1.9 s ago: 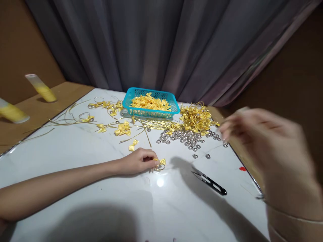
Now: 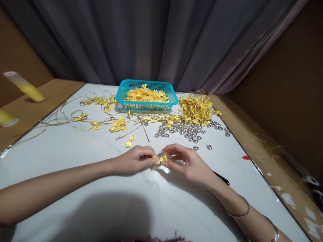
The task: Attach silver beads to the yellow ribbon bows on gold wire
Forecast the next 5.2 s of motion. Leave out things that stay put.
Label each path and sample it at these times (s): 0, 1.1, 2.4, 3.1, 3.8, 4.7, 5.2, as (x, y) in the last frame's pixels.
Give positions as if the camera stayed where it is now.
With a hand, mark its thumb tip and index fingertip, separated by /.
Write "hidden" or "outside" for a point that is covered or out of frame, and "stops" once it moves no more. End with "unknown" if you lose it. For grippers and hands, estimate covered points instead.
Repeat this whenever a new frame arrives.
yellow ribbon bow with gold wire loop and silver bead: (161, 159) (157, 164) (159, 162) (157, 163) (157, 162) (160, 152) (160, 151)
needle with yellow thread: hidden hidden (166, 153) (164, 156) hidden (165, 161) (162, 160)
left hand: (159, 160)/(155, 169) (158, 160)/(157, 170) (158, 162)/(157, 169) (158, 163)/(156, 170) (159, 162)/(158, 170) (159, 153)/(159, 162) (159, 152)/(159, 160)
right hand: (162, 162)/(162, 156) (165, 162)/(160, 165) (165, 163)/(161, 164) (166, 163)/(159, 166) (166, 162)/(160, 166) (169, 163)/(166, 159) (163, 161)/(162, 169)

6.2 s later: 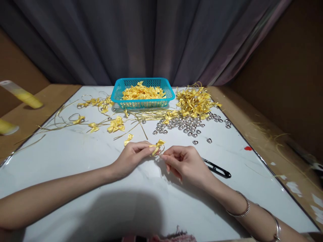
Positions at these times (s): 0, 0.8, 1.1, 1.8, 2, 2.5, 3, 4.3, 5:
right hand: (161, 155)/(163, 164) (162, 154)/(163, 164) (162, 156)/(162, 164) (162, 154)/(165, 162) (163, 153)/(167, 161) (162, 154)/(166, 161) (162, 151)/(163, 160) (165, 157)/(166, 170) (165, 157)/(167, 170)

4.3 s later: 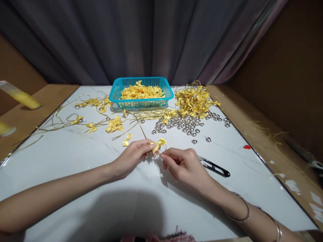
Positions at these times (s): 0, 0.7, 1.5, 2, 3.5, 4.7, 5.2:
yellow ribbon bow with gold wire loop and silver bead: (159, 146) (160, 146) (160, 145) (160, 146) (159, 148) (156, 156) (155, 164)
left hand: (156, 145)/(156, 153) (156, 146)/(156, 155) (155, 147)/(154, 152) (157, 148)/(153, 154) (156, 147)/(154, 156) (155, 154)/(152, 164) (157, 160)/(158, 166)
right hand: (164, 157)/(165, 169) (163, 156)/(166, 169) (166, 161)/(161, 167) (167, 162)/(162, 169) (160, 156)/(162, 167) (161, 156)/(160, 156) (155, 154)/(163, 158)

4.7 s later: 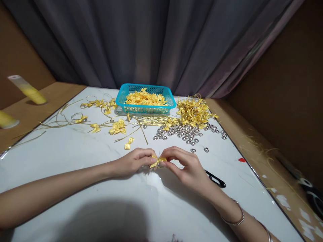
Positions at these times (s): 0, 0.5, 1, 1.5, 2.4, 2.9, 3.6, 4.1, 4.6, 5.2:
yellow ribbon bow with gold wire loop and silver bead: (158, 161) (157, 169) (157, 175) (157, 167) (155, 166) (155, 168) (157, 169) (157, 169) (158, 167) (157, 171)
needle with yellow thread: hidden hidden hidden hidden (154, 149) (232, 102) (206, 118) hidden hidden hidden
left hand: (157, 159)/(153, 168) (158, 165)/(159, 171) (158, 168)/(156, 174) (156, 163)/(155, 170) (155, 163)/(152, 169) (156, 166)/(151, 172) (156, 166)/(150, 173) (157, 168)/(154, 174) stops
right hand: (163, 161)/(162, 162) (158, 159)/(164, 164) (153, 165)/(165, 174) (154, 157)/(171, 166) (154, 145)/(169, 155) (261, 57)/(284, 83) (224, 108)/(224, 121) (164, 173)/(165, 186) (160, 171)/(175, 183) (162, 172)/(168, 185)

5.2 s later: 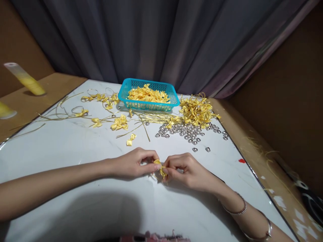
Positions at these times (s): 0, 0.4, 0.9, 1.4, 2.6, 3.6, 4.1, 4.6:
yellow ribbon bow with gold wire loop and silver bead: (160, 169) (162, 168) (159, 162) (160, 153) (162, 146) (164, 148) (166, 158) (164, 160)
needle with yellow thread: hidden hidden (173, 152) (168, 153) (159, 156) hidden hidden (172, 155)
left hand: (160, 166)/(156, 170) (161, 165)/(157, 169) (159, 158)/(153, 167) (158, 151)/(157, 162) (159, 149)/(159, 154) (163, 151)/(161, 155) (164, 159)/(163, 164) (164, 161)/(162, 164)
right hand: (165, 170)/(172, 183) (165, 169)/(179, 179) (181, 145)/(188, 155) (171, 157)/(173, 149) (161, 159)/(161, 169) (159, 156)/(157, 164) (175, 150)/(168, 136) (174, 155)/(175, 162)

